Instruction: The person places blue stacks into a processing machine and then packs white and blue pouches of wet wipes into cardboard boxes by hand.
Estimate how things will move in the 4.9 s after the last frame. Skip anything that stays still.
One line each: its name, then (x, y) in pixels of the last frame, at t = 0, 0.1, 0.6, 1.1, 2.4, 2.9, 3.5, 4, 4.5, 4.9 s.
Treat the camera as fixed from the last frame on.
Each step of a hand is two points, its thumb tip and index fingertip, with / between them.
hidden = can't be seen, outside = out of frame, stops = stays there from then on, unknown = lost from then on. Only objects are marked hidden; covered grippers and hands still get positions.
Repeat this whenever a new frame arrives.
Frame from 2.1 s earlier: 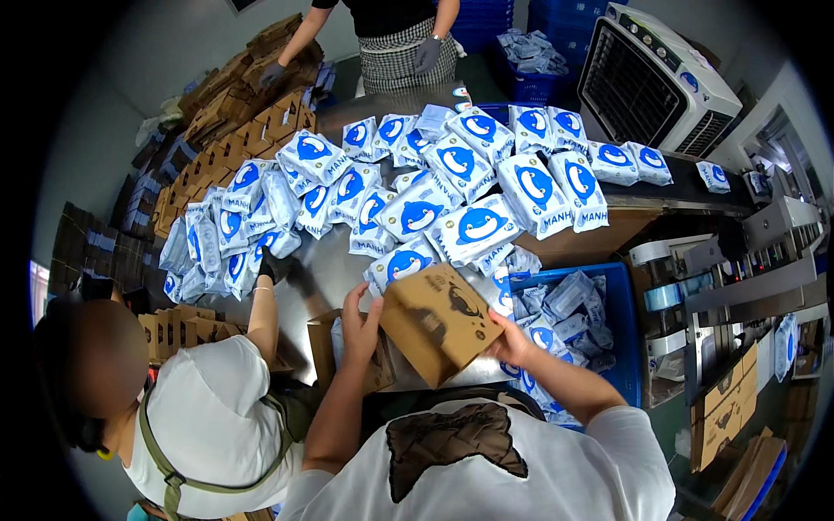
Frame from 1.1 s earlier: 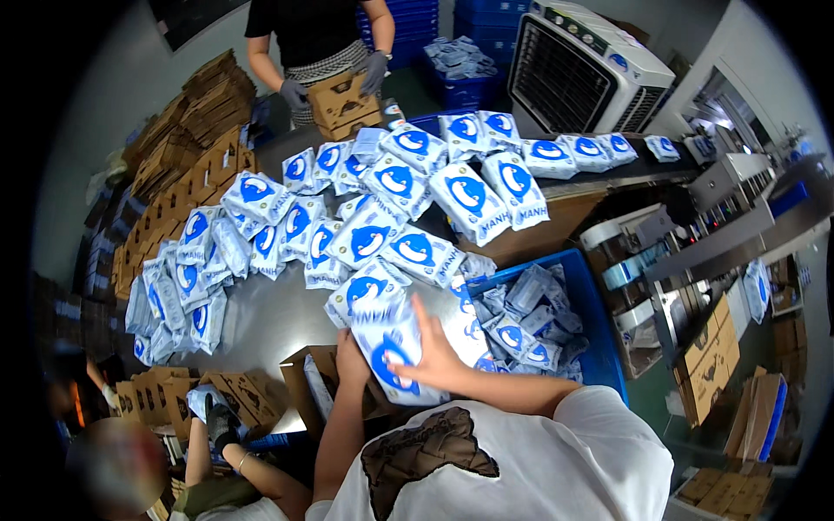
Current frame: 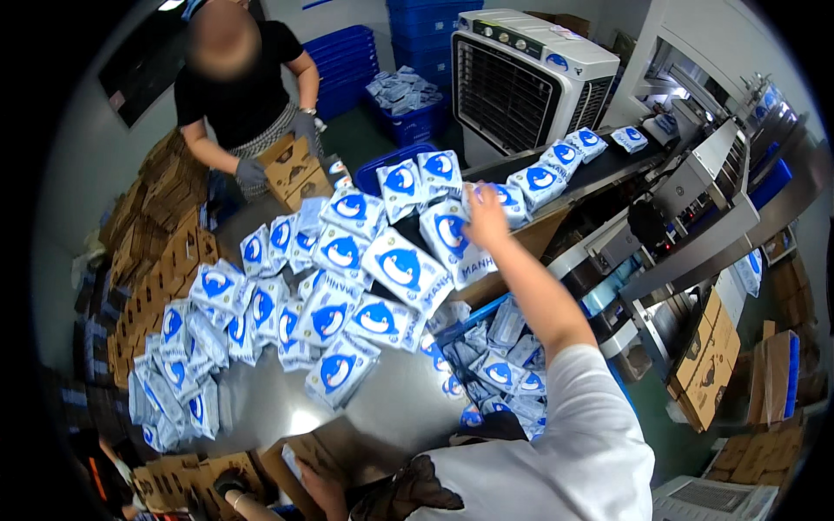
wet wipes pouch with blue flip lid: (499, 203) (484, 204) (437, 260) (418, 323) outside outside outside outside outside (643, 513)
left hand: (326, 465)/(302, 455) (315, 465)/(293, 456) (309, 461)/(285, 450) (358, 424)/(332, 410) unknown
right hand: (463, 230)/(464, 195) (487, 221)/(485, 173) (435, 295)/(432, 246) (413, 349)/(405, 295) (382, 502)/(368, 478) (342, 478)/(368, 468) outside/(401, 520) outside outside outside/(653, 515)

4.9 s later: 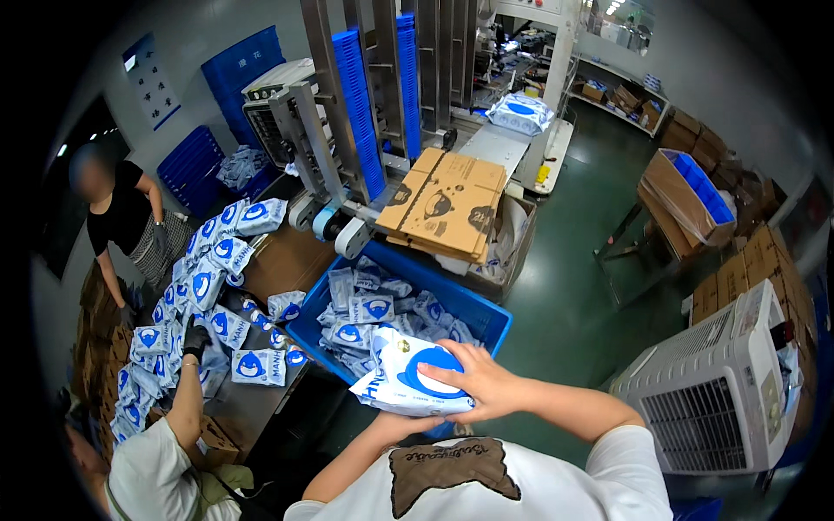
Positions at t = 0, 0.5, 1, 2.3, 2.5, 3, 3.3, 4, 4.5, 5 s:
wet wipes pouch with blue flip lid: (422, 374) (515, 124) (492, 141) stops
brown cardboard box: (446, 202) (446, 202) (446, 202) (245, 357) (244, 361) (215, 357) (221, 363) (218, 365) (229, 365) (231, 370)
left hand: (444, 421)/(441, 378) (388, 420)/(366, 399) (385, 453)/(361, 442) (207, 378)/(224, 367) (207, 406)/(224, 395) (235, 394)/(222, 396) (250, 412)/(235, 395) (243, 400)/(233, 395) (241, 391)/(233, 387) (230, 394)/(214, 367)
right hand: (455, 419)/(421, 369) (507, 140)/(527, 116) (445, 171)/(451, 153) (296, 335)/(295, 330) (276, 333)/(277, 330) (247, 345)/(245, 346) (235, 352)/(238, 343) (252, 390)/(245, 382) (277, 374)/(239, 366) (284, 376)/(288, 374)

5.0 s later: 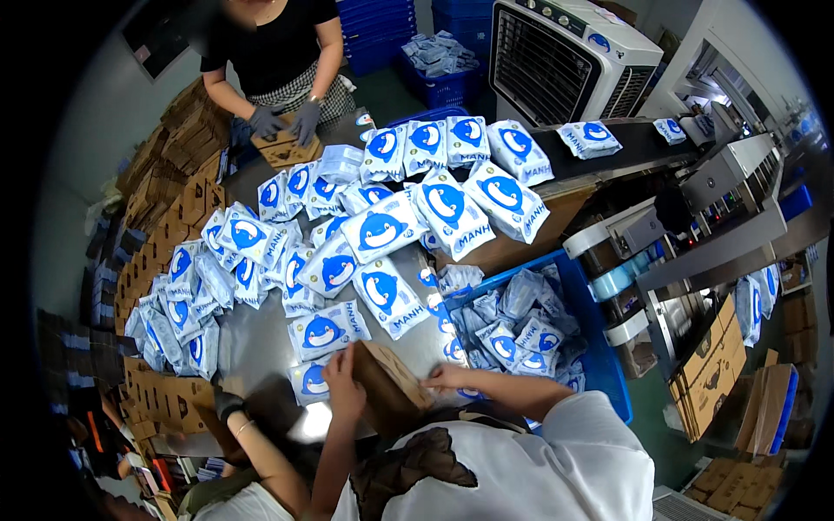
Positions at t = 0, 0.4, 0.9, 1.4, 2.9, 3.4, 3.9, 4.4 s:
brown cardboard box: (390, 388) (391, 382) (392, 379) (382, 360) (306, 419) (300, 422) stops
white and blue wet wipes pouch: (504, 199) (492, 195) (438, 308) (380, 391) (289, 414) (296, 425) stops
white and blue wet wipes pouch: (589, 138) (589, 138) (589, 138) (589, 138) (589, 138) (526, 162) (492, 316) (501, 361)
left hand: (354, 386)/(347, 347) (358, 387)/(358, 350) (366, 374)/(361, 338) (353, 354)/(357, 343) (318, 430)/(290, 412) (379, 382)/(368, 362) (431, 334)/(424, 300) (413, 367)/(426, 322)
right hand: (432, 385)/(434, 380) (487, 224)/(495, 176) (452, 325)/(437, 292) (392, 413)/(399, 375) (503, 193)/(522, 192) (485, 211)/(492, 220) (443, 379)/(441, 371) (445, 413)/(466, 395)

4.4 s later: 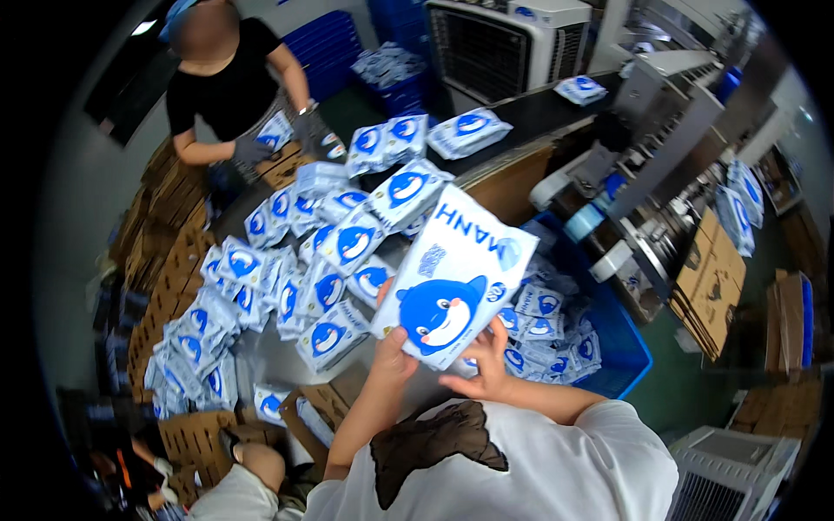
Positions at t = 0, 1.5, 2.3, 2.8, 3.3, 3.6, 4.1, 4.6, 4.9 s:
brown cardboard box: (708, 283) (751, 294) (383, 382) (404, 378) (412, 392) (391, 365) (394, 394) (396, 386) (394, 380)
white and blue wet wipes pouch: hidden (464, 174) (464, 174) (464, 174) (464, 174) (464, 174) (460, 172) (461, 247) (430, 309)
left hand: (398, 330)/(407, 292) (427, 350)/(419, 336) (333, 386)/(332, 389) (411, 414)/(387, 389) (385, 390)/(364, 380) (336, 371)/(338, 364) (350, 392)/(350, 371) (357, 368)/(353, 359) (351, 356)/(355, 358)
right hand: (441, 373)/(455, 348) (767, 337)/(779, 322) (436, 349)/(430, 349) (411, 351)/(407, 326) (455, 397)/(422, 374) (422, 367)/(404, 342) (447, 228)/(445, 197) (465, 259)/(466, 238) (467, 330)/(436, 311)

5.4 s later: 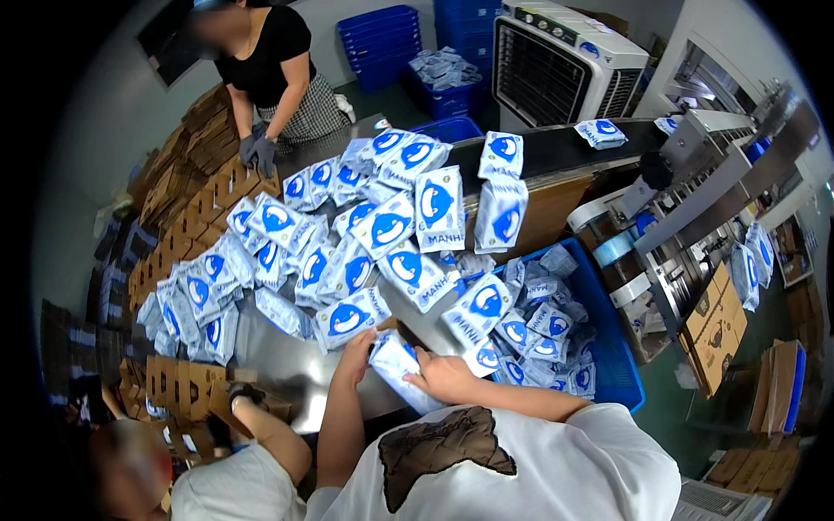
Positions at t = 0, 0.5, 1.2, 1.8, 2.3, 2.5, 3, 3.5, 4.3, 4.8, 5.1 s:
brown cardboard box: (397, 352) (411, 376) (331, 385) stops
white and blue wet wipes pouch: (405, 371) (411, 381) (323, 379) (334, 391) stops
brown cardboard box: (714, 330) (714, 330) (718, 332) (770, 336) (480, 341) (449, 356) (425, 364) (428, 362) (426, 347) (411, 369) (412, 366)
white and blue wet wipes pouch: (439, 207) (439, 207) (439, 207) (439, 207) (439, 207) (439, 207) (439, 207) (439, 207) (439, 207) (439, 207) (423, 246)
left hand: (373, 330)/(382, 331) (398, 350)/(374, 335) (352, 381)/(326, 360) (429, 349)/(424, 331) (386, 320)/(410, 313) (382, 348)/(387, 347) (375, 362)/(366, 366) (438, 388)/(389, 357) (385, 346)/(377, 335) (378, 359)/(382, 329) (388, 336)/(385, 324)
right hand: (408, 381)/(421, 353) (432, 387)/(417, 344) (691, 354)/(705, 327) (766, 350)/(772, 345) (550, 306)/(562, 288) (490, 317)/(494, 312) (479, 328)/(476, 324) (463, 334)/(465, 323) (466, 368)/(447, 326) (448, 277)/(459, 255) (434, 265)/(446, 209)

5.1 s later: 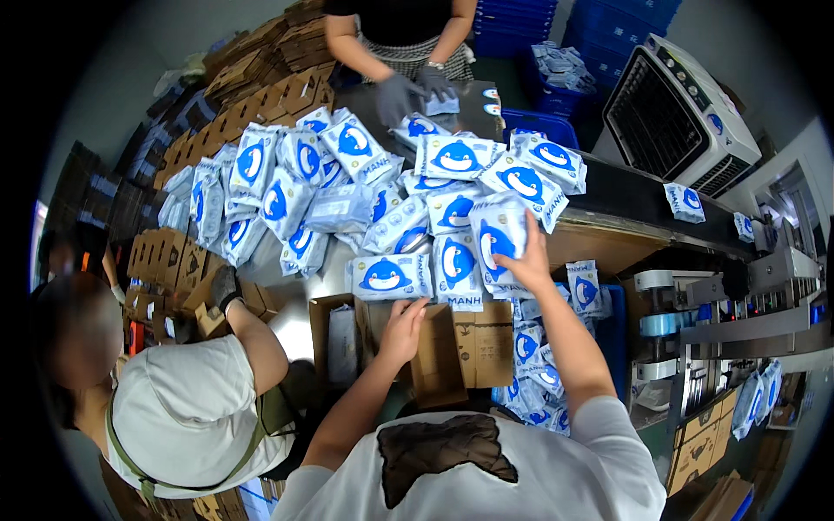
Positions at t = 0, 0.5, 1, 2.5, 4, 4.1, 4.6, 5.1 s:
brown cardboard box: (437, 354) (431, 354) (396, 351) (346, 343) hidden hidden hidden hidden
brown cardboard box: (485, 345) (485, 345) (485, 345) (459, 344) (452, 375) (454, 378) (424, 321) (407, 361)
white and blue wet wipes pouch: (499, 241) (423, 364) (399, 354) (347, 340) hidden hidden hidden hidden
left hand: (422, 312)/(423, 298) (422, 292)/(424, 299) (391, 352)/(357, 331) (381, 341)/(376, 326) (429, 366)/(414, 330) (429, 365)/(423, 333) (366, 305)/(368, 291) (373, 348)/(384, 314)
right hand: (497, 262)/(533, 214) (436, 394)/(443, 348) (423, 377)/(431, 341) (529, 358)/(527, 346) (481, 412)/(479, 364) (482, 410)/(478, 368) (464, 336)/(462, 308) (493, 230)/(500, 210)

